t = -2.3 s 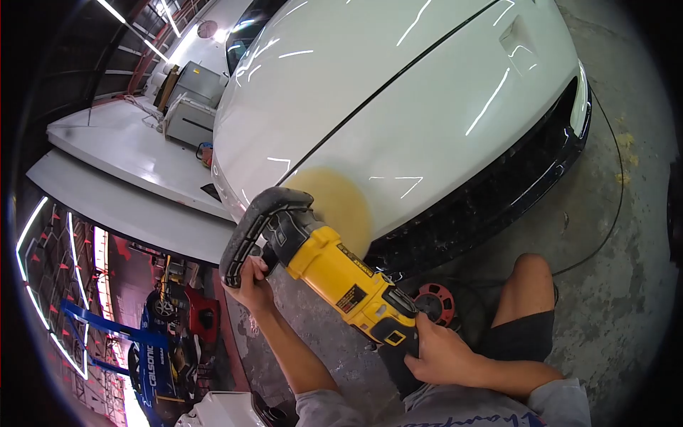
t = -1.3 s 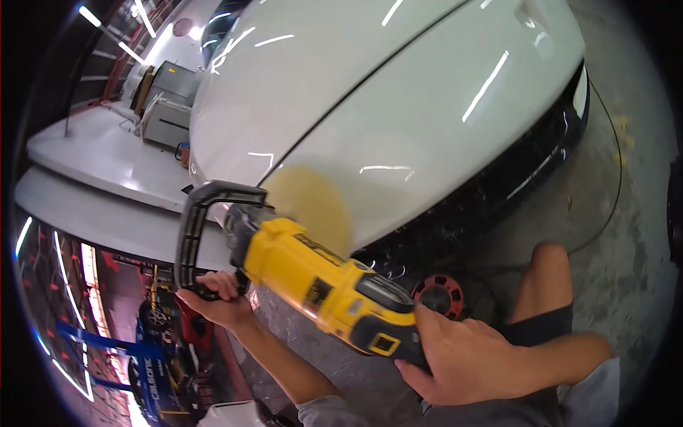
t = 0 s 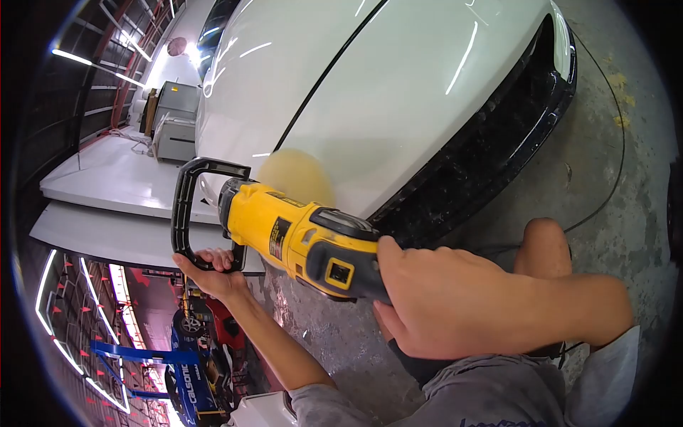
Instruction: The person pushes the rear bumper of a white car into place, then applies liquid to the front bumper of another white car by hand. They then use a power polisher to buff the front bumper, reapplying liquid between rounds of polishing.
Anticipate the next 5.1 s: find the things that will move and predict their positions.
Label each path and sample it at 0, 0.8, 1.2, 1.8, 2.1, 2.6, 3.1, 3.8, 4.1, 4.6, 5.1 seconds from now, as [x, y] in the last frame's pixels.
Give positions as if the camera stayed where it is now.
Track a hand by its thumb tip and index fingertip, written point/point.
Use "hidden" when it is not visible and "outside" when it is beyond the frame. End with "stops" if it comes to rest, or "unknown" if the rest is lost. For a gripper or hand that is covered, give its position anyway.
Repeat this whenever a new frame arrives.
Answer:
yellow and black power polisher: [280, 228] [270, 228] [267, 237] [323, 212] [319, 242] [334, 244] [345, 252] [311, 269] [349, 296] [316, 277] [251, 259]
right hand: [391, 307]/[410, 274] [371, 310]/[394, 280] [375, 306]/[395, 275] [452, 297]/[466, 254] [430, 309]/[432, 257] [440, 312]/[450, 276] [448, 314]/[455, 277] [408, 317]/[414, 290] [437, 343]/[444, 315] [409, 331]/[418, 303] [328, 319]/[331, 294]

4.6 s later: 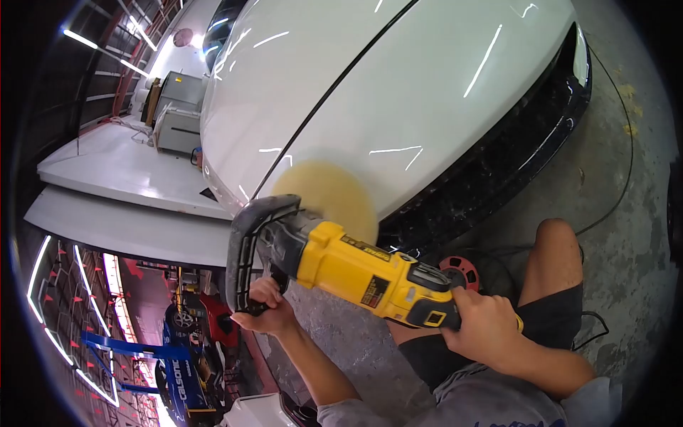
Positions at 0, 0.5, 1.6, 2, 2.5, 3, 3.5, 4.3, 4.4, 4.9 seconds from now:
yellow and black power polisher: [347, 269] [270, 247] [272, 224] [299, 204] [264, 232] [290, 208] [368, 155] [302, 213] [314, 197] [388, 162]
left hand: [227, 321]/[265, 303] [180, 282]/[212, 279] [165, 256]/[201, 262] [161, 241]/[205, 247] [169, 265]/[203, 270] [158, 240]/[198, 248] [159, 196]/[217, 208] [160, 247]/[202, 252] [157, 232]/[201, 240] [158, 188]/[216, 200]
right hand: [447, 329]/[457, 298] [371, 317]/[374, 287] [429, 311]/[377, 246] [502, 337]/[442, 228] [403, 308]/[364, 256] [487, 311]/[432, 239] [585, 325]/[543, 215] [491, 320]/[442, 248] [521, 324]/[471, 243] [583, 337]/[554, 229]

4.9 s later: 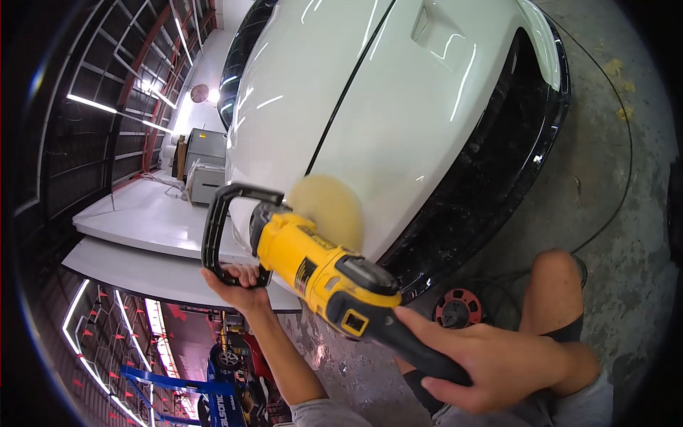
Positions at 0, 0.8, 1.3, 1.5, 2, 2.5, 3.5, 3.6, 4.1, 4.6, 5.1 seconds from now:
yellow and black power polisher: [307, 263] [302, 271] [318, 300] [344, 317] [313, 310] [309, 311] [302, 300] [306, 299] [319, 285] [325, 303] [344, 324]
left hand: [197, 273]/[233, 277] [202, 284]/[235, 283] [226, 328]/[258, 321] [254, 353]/[283, 338] [234, 341]/[260, 333] [228, 337]/[253, 329] [218, 321]/[247, 314] [217, 320]/[247, 313] [214, 306]/[249, 297] [228, 334]/[262, 325] [254, 360]/[284, 345]
right hand: [430, 389]/[407, 307] [403, 382]/[383, 318] [423, 374]/[412, 326] [442, 377]/[441, 343] [407, 365]/[400, 332] [395, 364]/[390, 331] [394, 369]/[393, 336] [400, 369]/[398, 335] [418, 367]/[418, 325] [428, 362]/[426, 328] [443, 375]/[437, 337]

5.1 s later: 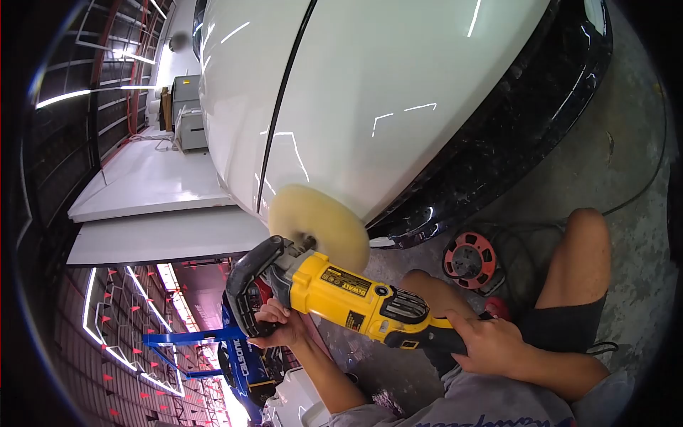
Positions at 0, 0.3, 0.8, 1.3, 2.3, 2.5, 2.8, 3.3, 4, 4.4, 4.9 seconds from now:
yellow and black power polisher: [341, 297] [343, 299] [314, 286] [307, 260] [254, 276] [247, 274] [251, 260] [434, 265] [394, 228] [348, 177] [327, 136]
left hand: [246, 344]/[276, 321] [253, 347]/[281, 325] [229, 324]/[257, 309] [195, 296]/[233, 279] [204, 284]/[227, 278] [203, 284]/[225, 279] [192, 253]/[220, 256] [315, 341]/[310, 327] [250, 320]/[271, 298] [234, 319]/[263, 295] [212, 305]/[250, 283]
right hand: [456, 360]/[453, 315] [459, 363]/[455, 318] [425, 358]/[423, 317] [448, 369]/[454, 316] [372, 362]/[374, 309] [358, 365]/[356, 311] [463, 375]/[480, 323] [572, 311]/[578, 297] [603, 296]/[605, 271] [597, 312]/[600, 292] [623, 302]/[623, 271]

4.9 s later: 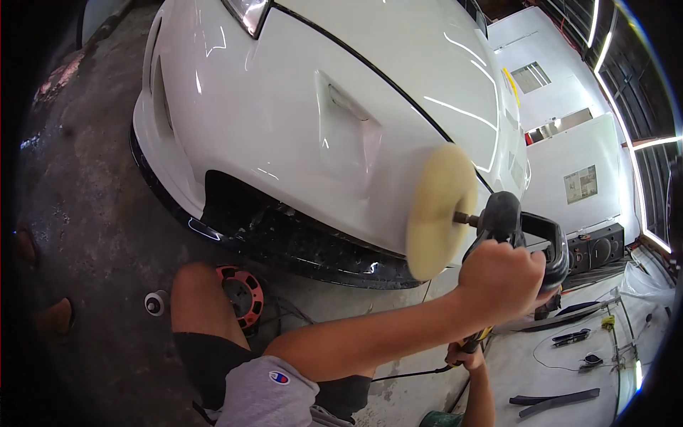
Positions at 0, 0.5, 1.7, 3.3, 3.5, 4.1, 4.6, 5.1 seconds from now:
yellow and black power polisher: [493, 251] [493, 304] [456, 317] hidden [403, 299] [404, 316] [466, 309] [435, 254]
left hand: [549, 284]/[519, 276] [552, 284]/[532, 271] [509, 342]/[475, 329] unknown
right hand: [453, 359]/[451, 349] [456, 365]/[455, 361] [419, 388]/[421, 381] unknown

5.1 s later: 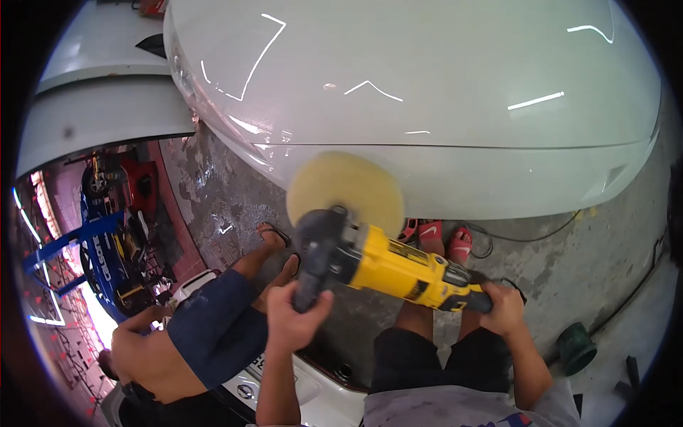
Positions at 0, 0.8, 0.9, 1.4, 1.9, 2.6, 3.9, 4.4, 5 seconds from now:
yellow and black power polisher: [390, 269] [413, 271] [413, 270] [442, 264] [469, 285] [315, 237] [307, 233] [318, 240] [286, 222]
left hand: [330, 296]/[319, 301] [326, 293]/[315, 308] [333, 295]/[322, 313] [344, 296]/[333, 316] [412, 322]/[398, 332] [233, 264]/[230, 270] [217, 249]/[212, 253] [227, 259]/[223, 265] [203, 243]/[198, 246]
right hand: [481, 307]/[484, 292] [511, 320]/[517, 303] [517, 320]/[522, 302] [537, 319]/[542, 301] [540, 333]/[545, 319] [429, 285]/[433, 269] [428, 273]/[427, 263] [443, 303]/[445, 283] [404, 270]/[405, 255]

